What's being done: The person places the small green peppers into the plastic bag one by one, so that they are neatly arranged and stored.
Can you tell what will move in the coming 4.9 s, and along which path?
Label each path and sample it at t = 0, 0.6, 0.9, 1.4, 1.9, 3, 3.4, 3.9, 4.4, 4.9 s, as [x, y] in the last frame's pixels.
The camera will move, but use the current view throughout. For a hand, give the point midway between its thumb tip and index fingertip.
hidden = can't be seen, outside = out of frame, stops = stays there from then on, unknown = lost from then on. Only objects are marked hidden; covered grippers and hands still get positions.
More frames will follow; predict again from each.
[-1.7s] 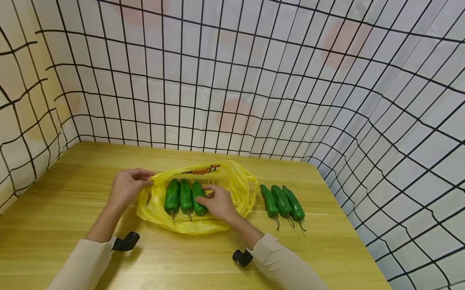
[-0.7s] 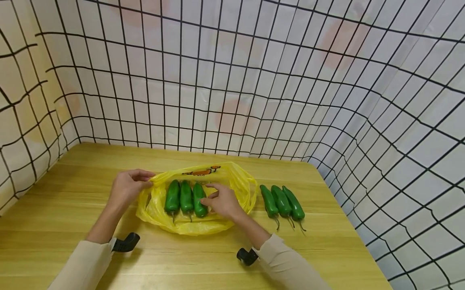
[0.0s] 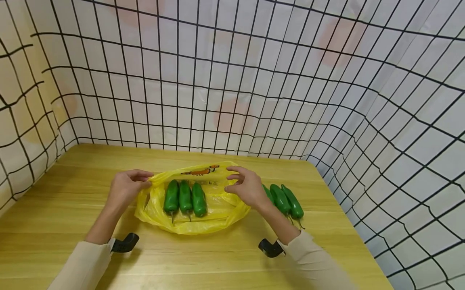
small green pepper: [294, 203] [294, 203] [294, 203] [294, 203] [294, 203] [295, 193] [297, 189] [288, 186] [277, 181] [263, 178]
right hand: [229, 178] [268, 177] [282, 179] [295, 188] [298, 195] [301, 192] [303, 188] [294, 184] [282, 179] [269, 177]

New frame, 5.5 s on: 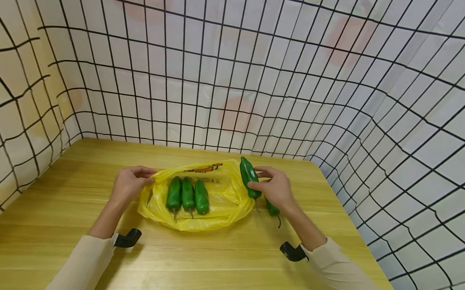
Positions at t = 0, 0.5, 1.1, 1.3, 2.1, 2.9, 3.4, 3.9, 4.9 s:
small green pepper: [250, 177] [232, 178] [220, 184] [218, 184] [215, 192] stops
right hand: [253, 176] [237, 177] [224, 182] [222, 182] [219, 188] [218, 190] [217, 192] [220, 185] [270, 177]

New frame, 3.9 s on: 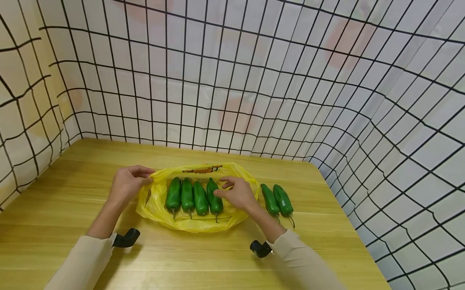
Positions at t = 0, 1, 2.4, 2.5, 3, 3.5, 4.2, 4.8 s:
right hand: [220, 186] [270, 178] [287, 193] [286, 194] [285, 195] [286, 195] [285, 197] [288, 193]

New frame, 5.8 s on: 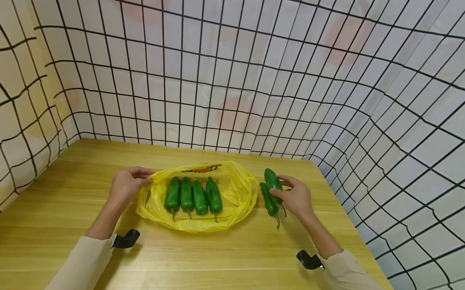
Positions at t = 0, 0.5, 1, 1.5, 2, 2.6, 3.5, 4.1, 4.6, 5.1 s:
small green pepper: [274, 185] [260, 184] [249, 183] [238, 180] [230, 183] [228, 186] [223, 189] [224, 191] stops
right hand: [277, 182] [264, 183] [251, 181] [242, 178] [233, 181] [228, 182] [225, 184] [226, 186] [227, 188] [233, 185]

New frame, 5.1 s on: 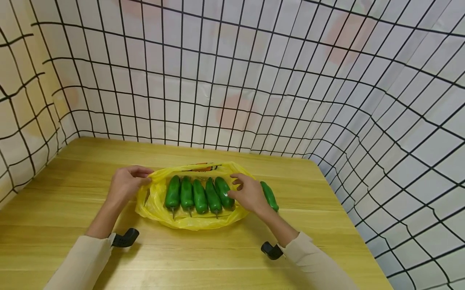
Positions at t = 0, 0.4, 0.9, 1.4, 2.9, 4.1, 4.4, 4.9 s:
small green pepper: [270, 197] [270, 197] [270, 197] [270, 197] [269, 198] [271, 191] [272, 185] [265, 177]
right hand: [233, 184] [247, 177] [269, 177] [273, 184] [271, 191] [274, 186] [274, 180] [266, 173]

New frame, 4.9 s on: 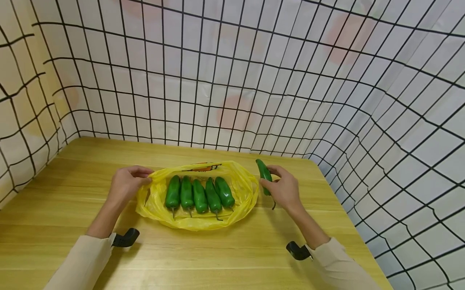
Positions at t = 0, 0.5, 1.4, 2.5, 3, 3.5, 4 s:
small green pepper: [265, 176] [253, 174] [224, 182] [212, 185] [209, 186] stops
right hand: [266, 173] [253, 172] [225, 183] [212, 183] stops

